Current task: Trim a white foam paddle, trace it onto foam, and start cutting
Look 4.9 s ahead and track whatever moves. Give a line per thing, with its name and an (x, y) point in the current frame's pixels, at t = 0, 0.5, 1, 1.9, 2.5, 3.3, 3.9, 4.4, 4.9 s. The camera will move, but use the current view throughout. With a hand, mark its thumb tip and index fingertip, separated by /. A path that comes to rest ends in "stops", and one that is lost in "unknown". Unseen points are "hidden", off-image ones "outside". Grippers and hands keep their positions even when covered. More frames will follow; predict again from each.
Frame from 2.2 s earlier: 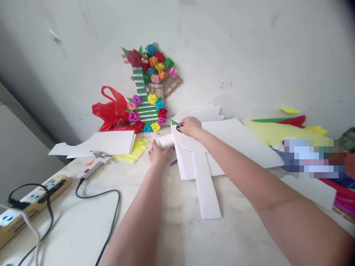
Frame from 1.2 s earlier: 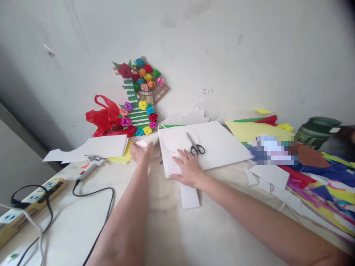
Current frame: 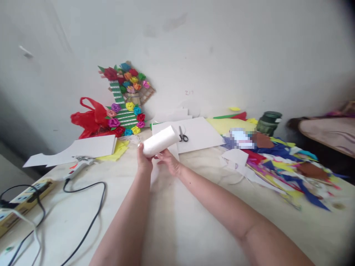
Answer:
white foam paddle: (171, 146) (175, 139) (173, 144) (171, 144) (166, 142) (167, 139) (165, 137) (165, 133) (157, 129)
black-handled scissors: (183, 135) (183, 135) (183, 135) (183, 135) (183, 135) (180, 139) (181, 138) (188, 138) (187, 143)
white roll: (161, 141) (212, 161) (292, 199) (327, 225) stops
left hand: (141, 145)/(146, 142) (192, 147)/(191, 139) (257, 184)/(250, 156) (168, 152)/(166, 149) unknown
right hand: (157, 155)/(155, 149) (182, 160)/(181, 149) (181, 170)/(175, 159) (177, 164)/(180, 155) (170, 161)/(173, 154) (182, 145)/(182, 142) (186, 144)/(184, 139) (193, 145)/(193, 137) (184, 147)/(184, 146)

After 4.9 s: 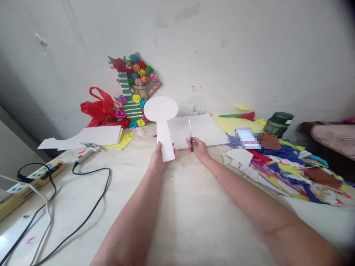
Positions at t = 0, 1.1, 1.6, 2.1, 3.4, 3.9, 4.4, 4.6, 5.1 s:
white foam paddle: (162, 122) (139, 131) (139, 136) (130, 146) (130, 146) (131, 145) (127, 140) (131, 132) (144, 109)
black-handled scissors: (191, 137) (196, 142) (193, 144) (187, 148) (184, 147) (186, 149) (188, 148) (193, 144) (188, 145)
left hand: (159, 141)/(169, 142) (168, 145)/(167, 143) (172, 145)/(170, 143) (167, 144)/(167, 142) (167, 143)/(168, 142) (167, 142)/(168, 142) (169, 142)/(166, 137) (170, 143)/(164, 135) (172, 140)/(172, 140)
right hand: (187, 141)/(188, 141) (190, 144)/(191, 143) (185, 149)/(189, 144) (182, 149)/(183, 148) (182, 154)/(183, 155) (182, 150)/(181, 151) (181, 151)/(182, 148) (183, 150)/(189, 141) (181, 151)/(183, 146)

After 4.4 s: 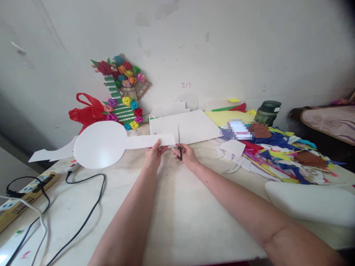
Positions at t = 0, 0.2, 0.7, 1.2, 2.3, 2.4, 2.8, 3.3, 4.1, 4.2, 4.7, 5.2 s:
white foam paddle: (118, 143) (121, 135) (131, 110) (145, 117) (161, 118) (163, 119) (164, 120) (163, 122) (161, 123) (161, 123) (155, 120) (150, 119)
left hand: (161, 141)/(158, 137) (162, 142)/(156, 135) (163, 139)/(164, 139) (160, 142)/(161, 142) (165, 145)/(166, 142) (165, 145)/(166, 142) (165, 147)/(166, 142) (164, 147)/(165, 142) (163, 145)/(163, 141) (162, 146)/(163, 141) (161, 145)/(161, 139) (158, 144)/(158, 137)
right hand: (174, 149)/(175, 146) (176, 148)/(181, 138) (174, 149)/(176, 144) (177, 146)/(179, 144) (176, 152)/(178, 144) (176, 153)/(178, 144) (181, 151)/(181, 142) (184, 149)/(181, 141) (182, 150)/(179, 143) (181, 151)/(180, 144) (181, 149)/(183, 148) (177, 152)/(178, 147)

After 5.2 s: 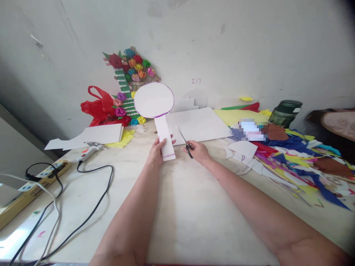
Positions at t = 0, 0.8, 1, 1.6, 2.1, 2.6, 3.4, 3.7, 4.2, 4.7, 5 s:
white foam paddle: (159, 114) (158, 117) (161, 119) (164, 117) (161, 117) (162, 117) (157, 117) (143, 116) (139, 118) stops
black-handled scissors: (186, 143) (184, 143) (184, 142) (185, 142) (185, 142) (185, 141) (191, 137) (184, 144) (183, 149) stops
left hand: (166, 140)/(166, 133) (167, 139)/(168, 134) (169, 139)/(171, 136) (172, 140)/(174, 136) (171, 141)/(172, 138) (173, 141)/(174, 139) (169, 140)/(170, 139) (164, 137)/(164, 135) (160, 137)/(162, 134) stops
right hand: (184, 149)/(185, 144) (180, 151)/(181, 143) (180, 149)/(180, 142) (181, 149)/(181, 142) (181, 149)/(182, 142) (183, 149)/(182, 142) (189, 144)/(189, 139) (182, 150)/(182, 146) (182, 156)/(182, 153) stops

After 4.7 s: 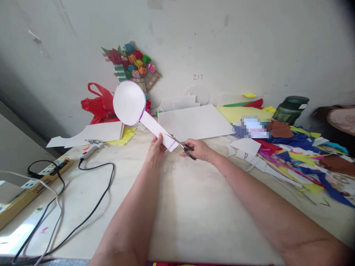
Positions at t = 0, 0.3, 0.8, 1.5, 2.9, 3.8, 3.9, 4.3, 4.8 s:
white foam paddle: (139, 112) (139, 112) (139, 113) (139, 117) (132, 114) (137, 113) (136, 113) (137, 113) (140, 113)
left hand: (162, 134)/(164, 132) (161, 134)/(163, 131) (161, 134)/(162, 131) (160, 135)/(161, 132) (156, 133)/(157, 130) (160, 135)/(161, 131) (160, 135)/(161, 131) (160, 134)/(162, 131) (162, 135)/(164, 133)

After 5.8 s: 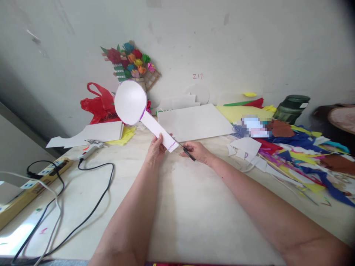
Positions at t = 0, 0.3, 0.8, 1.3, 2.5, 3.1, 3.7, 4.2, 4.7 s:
white foam paddle: (140, 112) (141, 110) (143, 110) (143, 110) (148, 120) (146, 113) (146, 111) (141, 116) (141, 113)
black-handled scissors: (183, 148) (183, 146) (183, 146) (182, 145) (187, 141) (189, 140) (184, 144) (173, 141) (172, 144)
left hand: (162, 135)/(164, 132) (165, 135)/(166, 131) (166, 135)/(168, 131) (165, 135)/(167, 132) (166, 135)/(169, 135) (165, 135)/(170, 131) (144, 134)/(161, 133) (141, 138)/(156, 133) (143, 136)/(157, 134)
right hand: (181, 155)/(183, 152) (181, 154)/(182, 148) (181, 153)/(182, 147) (180, 153)/(182, 147) (182, 149)/(185, 143) (184, 146)/(186, 143) (179, 145)/(181, 146) (173, 148)/(174, 145) (159, 165)/(158, 159)

